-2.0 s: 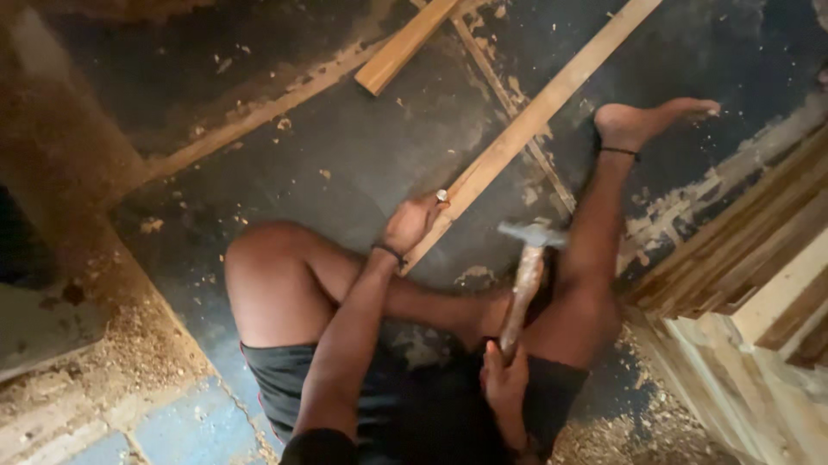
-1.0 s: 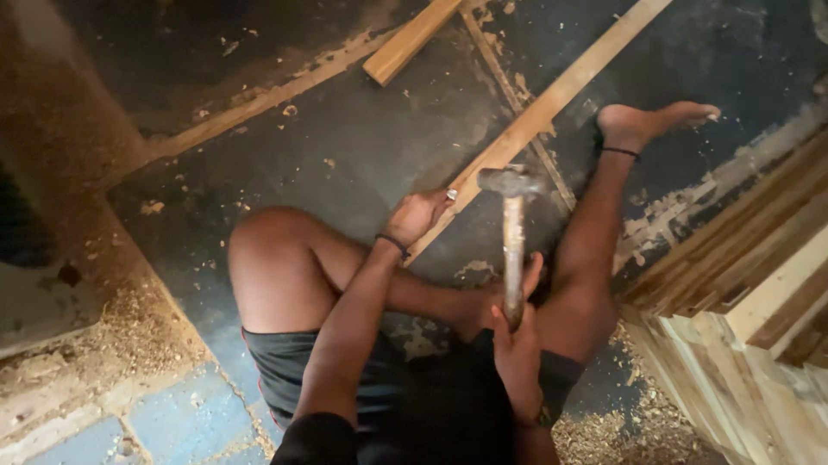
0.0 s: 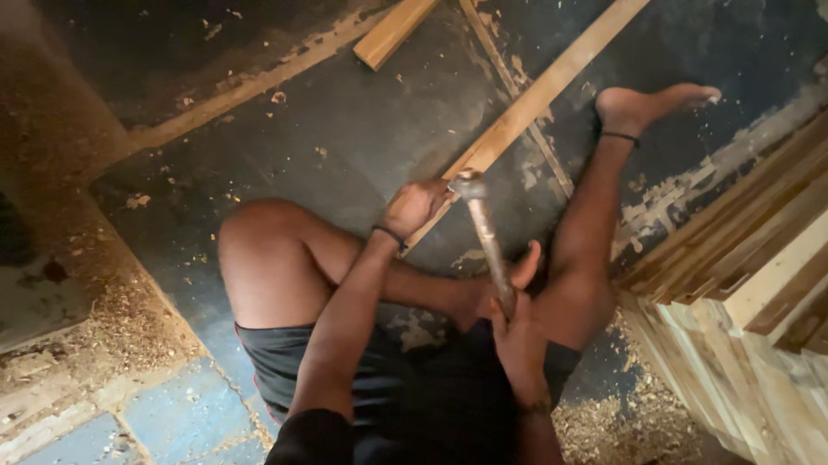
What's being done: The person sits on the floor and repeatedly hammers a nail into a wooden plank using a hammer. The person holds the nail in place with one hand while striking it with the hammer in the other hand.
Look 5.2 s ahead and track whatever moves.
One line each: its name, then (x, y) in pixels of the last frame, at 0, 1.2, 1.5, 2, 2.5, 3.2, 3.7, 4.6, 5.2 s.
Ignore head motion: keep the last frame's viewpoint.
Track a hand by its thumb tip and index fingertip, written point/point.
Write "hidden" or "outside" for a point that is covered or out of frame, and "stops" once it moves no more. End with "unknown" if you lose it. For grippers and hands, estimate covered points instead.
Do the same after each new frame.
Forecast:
hammer with wooden handle: (485, 232) (504, 238) (540, 246) (629, 284) (512, 232) (645, 262) (525, 235) (564, 252) (568, 247)
right hand: (491, 304)/(508, 292) (495, 308)/(512, 306) (505, 321)/(517, 336) (529, 338)/(544, 329) (491, 306)/(504, 308) (544, 325)/(562, 317) (501, 307)/(516, 306) (520, 304)/(543, 303) (519, 323)/(525, 327)

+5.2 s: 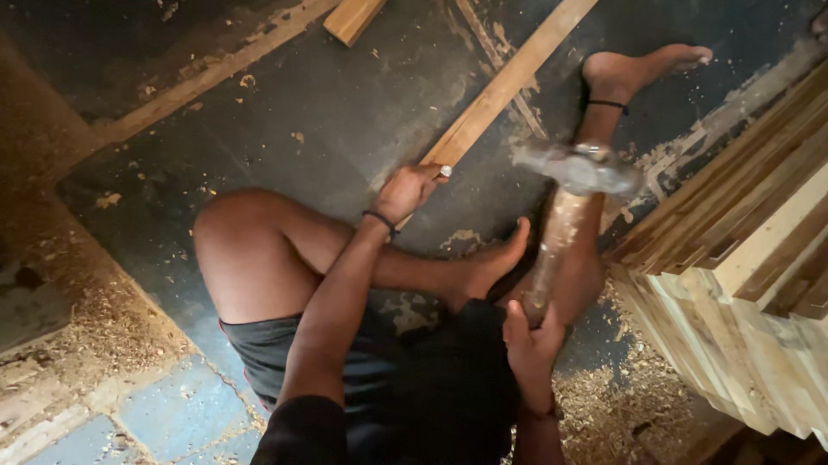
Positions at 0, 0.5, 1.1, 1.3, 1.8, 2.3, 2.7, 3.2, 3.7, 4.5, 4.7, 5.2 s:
hammer with wooden handle: (563, 225) (583, 231) (538, 218) (579, 227) (474, 223) (591, 237) (684, 288) (483, 217) (592, 232) (501, 219) (534, 226) (674, 297)
nail-like metal chisel: (444, 172) (445, 172) (439, 172) (439, 173) (435, 176) (430, 169) (431, 169) (432, 173) (425, 166) stops
left hand: (437, 181)/(441, 176) (438, 181)/(442, 173) (440, 182)/(438, 174) (440, 183)/(438, 175) (437, 183)/(437, 178) (432, 175)/(429, 170) (436, 179)/(431, 172) (432, 180)/(428, 174) (429, 175)/(426, 168) stops
right hand: (513, 303)/(520, 307) (526, 299)/(539, 291) (505, 297)/(510, 299) (521, 299)/(526, 311) (481, 290)/(499, 291) (533, 307)/(536, 318) (561, 320)/(574, 317) (479, 285)/(495, 286) (521, 306)/(530, 307) (486, 290)/(495, 291) (493, 305)/(499, 305) (538, 299)/(552, 293)

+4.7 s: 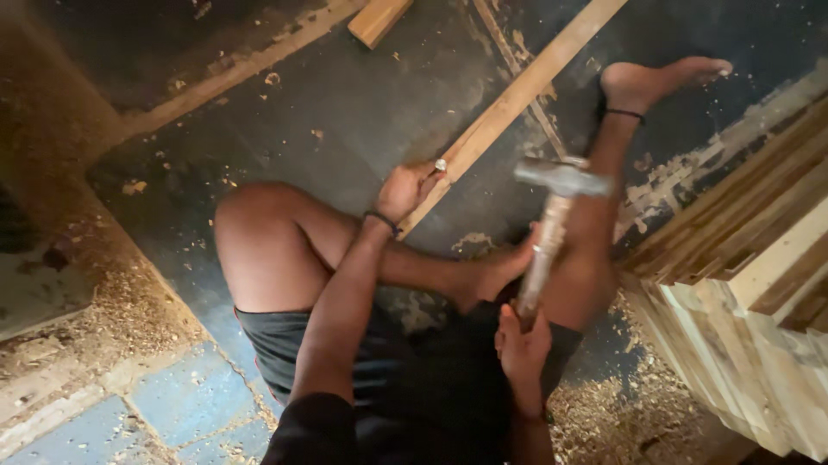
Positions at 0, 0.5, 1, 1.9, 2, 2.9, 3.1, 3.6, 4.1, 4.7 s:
hammer with wooden handle: (550, 232) (691, 306) (492, 232) (548, 241) (479, 216) (706, 309) (635, 263) (528, 204) (722, 345) (510, 221)
right hand: (506, 309)/(512, 310) (551, 304)/(566, 298) (485, 300)/(500, 300) (509, 287)/(533, 279) (489, 282)/(509, 279) (557, 314)/(573, 303) (531, 295)/(550, 284) (504, 285)/(508, 285) (574, 314)/(594, 307) (490, 295)/(497, 301)

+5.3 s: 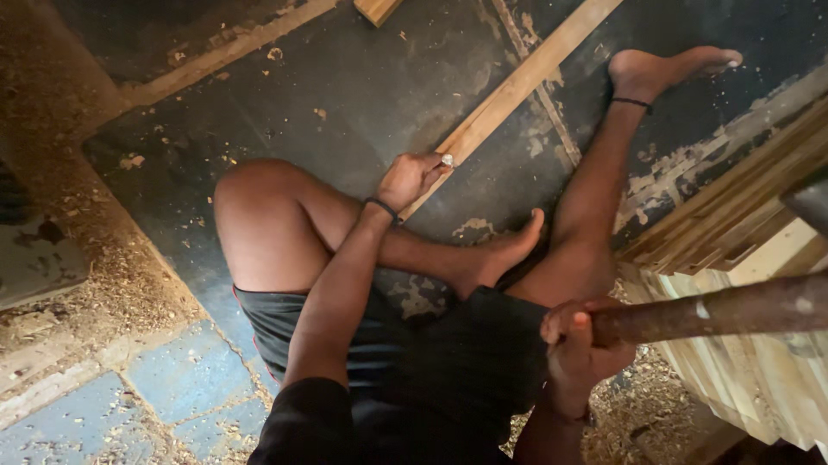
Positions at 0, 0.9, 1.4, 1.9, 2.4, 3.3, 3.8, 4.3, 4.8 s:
hammer with wooden handle: (724, 311) (661, 270) (654, 285) (545, 235) (739, 367) (626, 272) (715, 371) (526, 227) (715, 336)
right hand: (580, 314)/(587, 307) (558, 317)/(560, 325) (543, 288)/(564, 285) (521, 313)/(535, 314) (595, 334)/(614, 328) (536, 315)/(549, 314) (600, 329)/(620, 324) (501, 302)/(511, 308) (588, 321)/(603, 318)

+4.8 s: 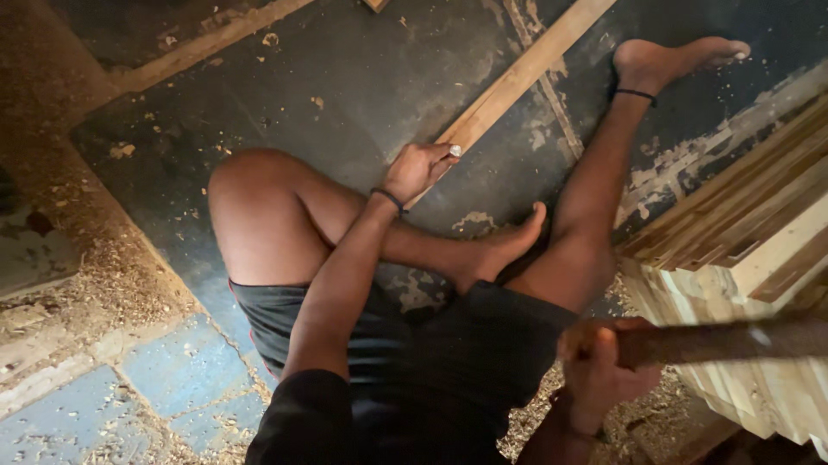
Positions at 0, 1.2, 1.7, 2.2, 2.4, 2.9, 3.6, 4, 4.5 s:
hammer with wooden handle: (724, 341) (488, 240) (489, 235) (479, 250) (478, 248) (476, 245) (478, 247) (482, 249) (532, 224)
nail-like metal chisel: (453, 152) (415, 133) (431, 135) (446, 138) (447, 135) (462, 145) (444, 148) (449, 146) (455, 144)
left hand: (455, 161)/(453, 154) (420, 147)/(411, 136) (435, 188)/(421, 154) (454, 173)/(436, 140) (463, 163)/(437, 137) (464, 152)/(462, 145) (452, 157)/(451, 151) (458, 156)/(456, 150) (460, 154)/(458, 147)
right hand: (594, 323)/(608, 320) (480, 281)/(480, 289) (484, 271)/(470, 276) (480, 280)/(464, 280) (478, 270)/(469, 273) (467, 269)/(463, 270) (476, 259)/(464, 259) (465, 259)/(470, 259) (498, 256)/(516, 245)

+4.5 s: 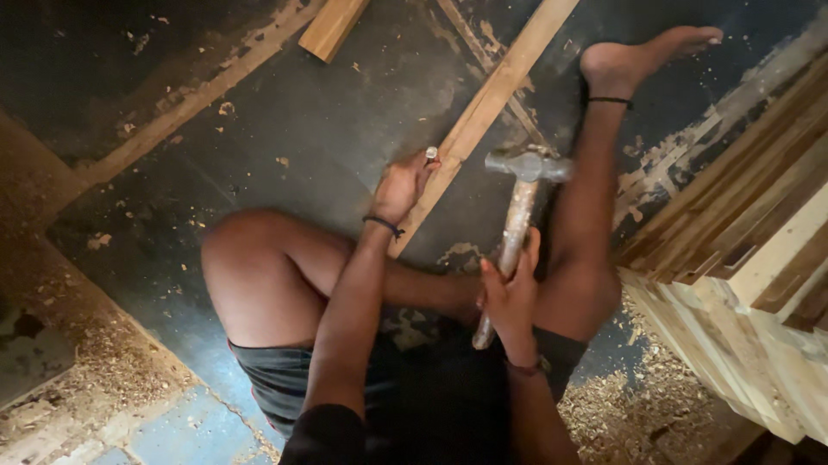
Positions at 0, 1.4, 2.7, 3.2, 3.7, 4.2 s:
hammer with wooden handle: (515, 226) (615, 227) (703, 295) (492, 227) (627, 249) (677, 266)
nail-like metal chisel: (431, 155) (440, 166) (449, 170) (454, 173) (448, 169) (457, 172)
left hand: (437, 165)/(434, 157) (441, 174)/(439, 166) (446, 177)/(445, 170) (448, 181)/(452, 171) (450, 177)/(448, 169) (448, 179)/(454, 172)
right hand: (485, 262)/(502, 249) (543, 264)/(567, 256) (604, 291)/(625, 286) (497, 265)/(527, 230) (554, 289)/(576, 276) (587, 277)/(610, 265)

